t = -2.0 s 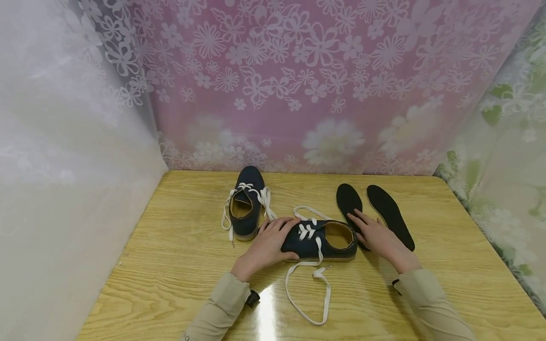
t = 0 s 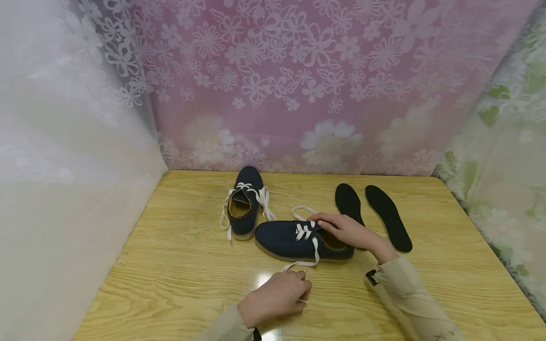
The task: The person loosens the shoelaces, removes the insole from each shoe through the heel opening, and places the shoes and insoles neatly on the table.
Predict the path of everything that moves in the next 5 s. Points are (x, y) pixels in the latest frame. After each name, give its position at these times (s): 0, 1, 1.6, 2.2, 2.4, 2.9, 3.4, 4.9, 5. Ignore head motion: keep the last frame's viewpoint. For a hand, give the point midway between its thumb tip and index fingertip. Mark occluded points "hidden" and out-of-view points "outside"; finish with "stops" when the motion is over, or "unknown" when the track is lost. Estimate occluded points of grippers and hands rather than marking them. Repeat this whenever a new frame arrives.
navy sneaker with white laces: (305, 241) (301, 260) (300, 260) (301, 260) (299, 262) (287, 264) (286, 261) (223, 221) (216, 220)
left hand: (308, 301) (275, 262) (271, 253) (270, 259) (274, 256) (274, 246) (279, 254) (213, 212) (206, 212)
right hand: (318, 221) (320, 244) (313, 229) (320, 244) (316, 244) (305, 252) (302, 252) (241, 213) (235, 212)

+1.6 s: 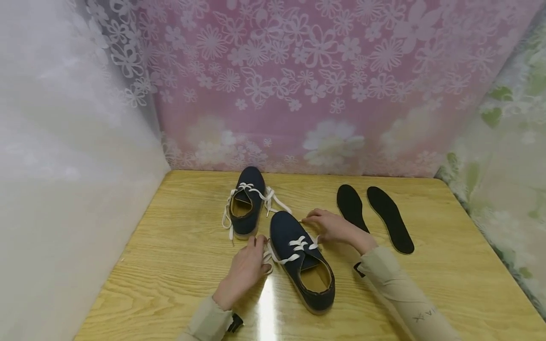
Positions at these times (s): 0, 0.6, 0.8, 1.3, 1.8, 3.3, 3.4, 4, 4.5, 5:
navy sneaker with white laces: (302, 260) (302, 260) (300, 262) (289, 263) (288, 261) (225, 220) (219, 219) (192, 237) (199, 220) (207, 206)
left hand: (273, 253) (272, 259) (276, 255) (275, 246) (281, 253) (216, 211) (209, 211) (183, 228) (190, 212) (201, 196)
right hand: (315, 229) (321, 244) (317, 244) (307, 252) (304, 252) (243, 213) (237, 212) (209, 226) (214, 213) (219, 220)

